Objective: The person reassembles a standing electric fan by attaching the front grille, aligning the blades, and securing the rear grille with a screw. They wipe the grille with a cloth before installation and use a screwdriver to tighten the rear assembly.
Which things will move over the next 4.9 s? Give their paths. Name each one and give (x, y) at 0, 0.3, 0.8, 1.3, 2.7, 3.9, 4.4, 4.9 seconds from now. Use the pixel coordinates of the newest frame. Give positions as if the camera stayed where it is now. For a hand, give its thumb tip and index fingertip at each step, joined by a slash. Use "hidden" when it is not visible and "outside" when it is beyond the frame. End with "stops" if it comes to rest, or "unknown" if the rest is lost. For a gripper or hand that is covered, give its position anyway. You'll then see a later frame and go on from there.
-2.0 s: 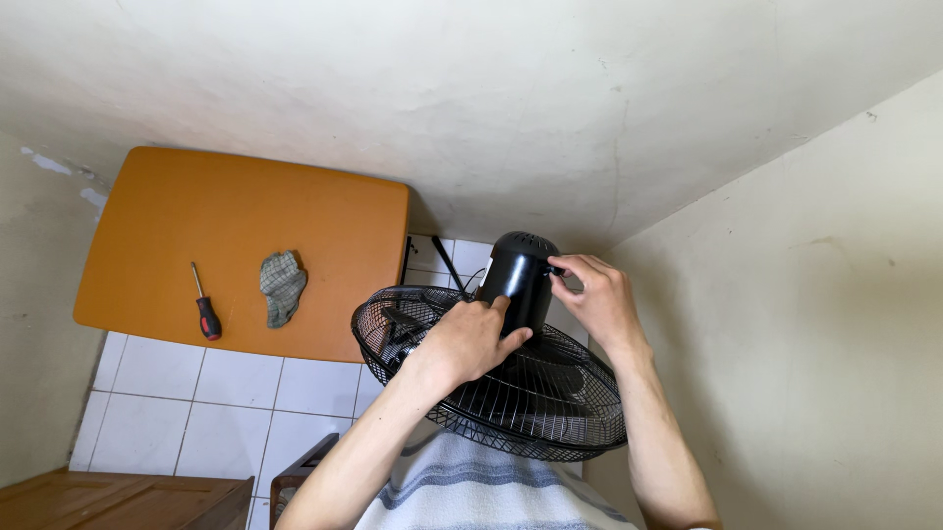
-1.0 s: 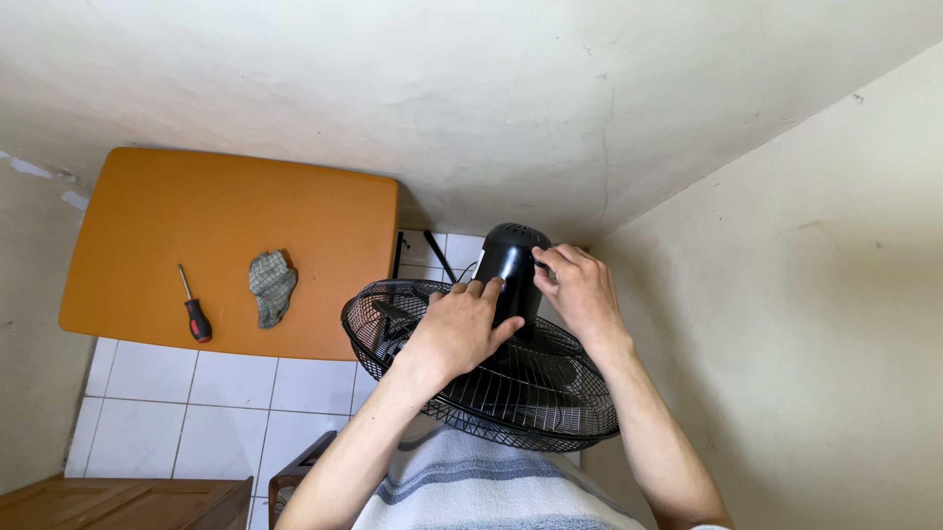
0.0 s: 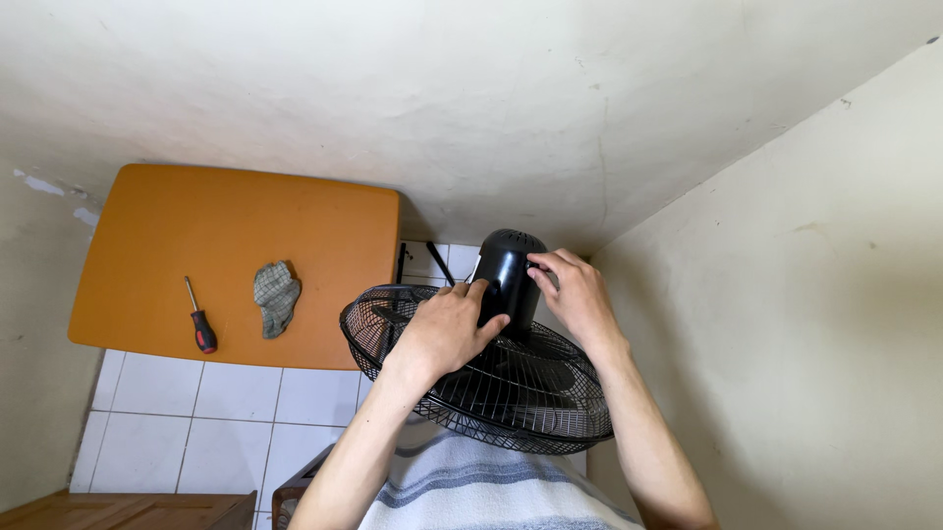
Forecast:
black standing fan: (491, 350) (490, 349) (489, 349) (490, 349) (497, 347) (500, 347) (510, 347) (487, 332)
left hand: (505, 319)/(476, 287) (503, 318)/(476, 285) (502, 316)/(473, 283) (502, 314)/(473, 281) (501, 341)/(486, 307) (463, 341)/(468, 321) (463, 365)/(453, 331) (472, 367)/(446, 311)
right hand: (529, 273)/(530, 256) (531, 278)/(530, 253) (527, 272)/(537, 258) (526, 273)/(540, 260) (523, 263)/(527, 246) (522, 262)/(525, 247) (549, 285)/(552, 246) (545, 387)/(570, 324)

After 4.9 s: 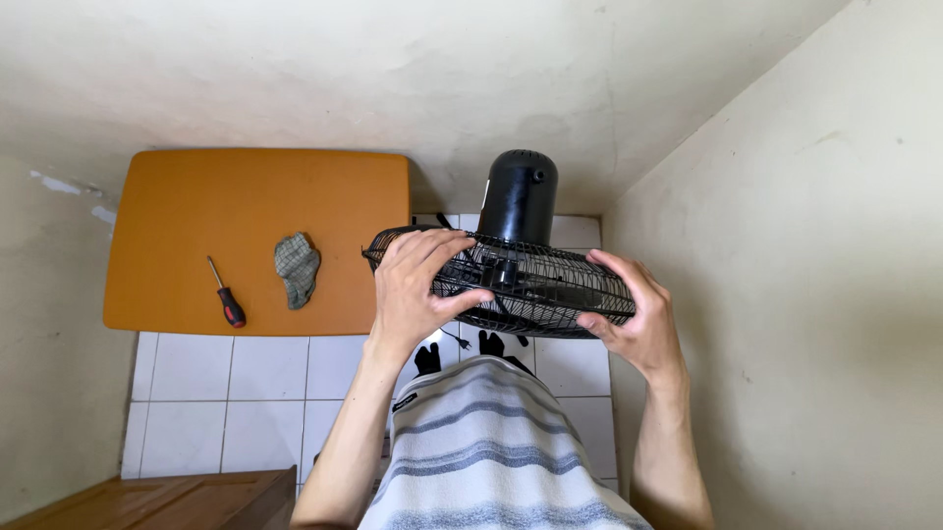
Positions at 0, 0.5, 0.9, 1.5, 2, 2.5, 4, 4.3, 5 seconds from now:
black standing fan: (510, 262) (494, 259) (493, 256) (506, 254) (519, 260) (528, 265) (582, 244) (591, 227) (604, 233)
left hand: (496, 296)/(467, 242) (461, 271)/(450, 239) (439, 263)/(447, 243) (436, 268)/(427, 218) (439, 291)/(431, 235) (409, 292)/(424, 240) (449, 250)/(477, 257) (455, 238)/(469, 231) (476, 250)/(488, 239)
right hand: (573, 314)/(596, 252) (557, 312)/(593, 264) (564, 311)/(595, 264) (597, 301)/(668, 282) (610, 328)/(647, 317) (687, 313)/(695, 270) (773, 238)/(741, 228) (697, 257)/(746, 244) (524, 244)/(558, 231)

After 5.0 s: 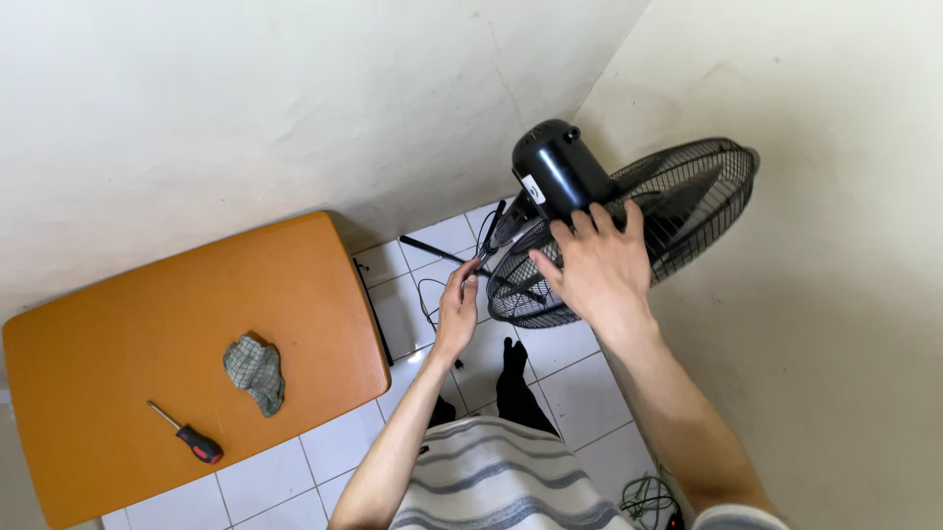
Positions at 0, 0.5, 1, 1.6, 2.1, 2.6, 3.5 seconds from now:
black standing fan: (597, 213) (619, 231) stops
black power cord with plug: (423, 299) (423, 299) (488, 249) (473, 287) (470, 291) (485, 303) (476, 314)
left hand: (474, 278)/(478, 262) (494, 241)/(491, 226) (501, 247)/(491, 240) (493, 250)/(491, 262) (475, 292)/(473, 295) (486, 314)/(482, 313) (470, 322)/(474, 328)
right hand: (535, 254)/(561, 228) (586, 292)/(597, 277) (606, 308)/(614, 300) (616, 300)/(628, 278) (628, 309)/(636, 297) unknown

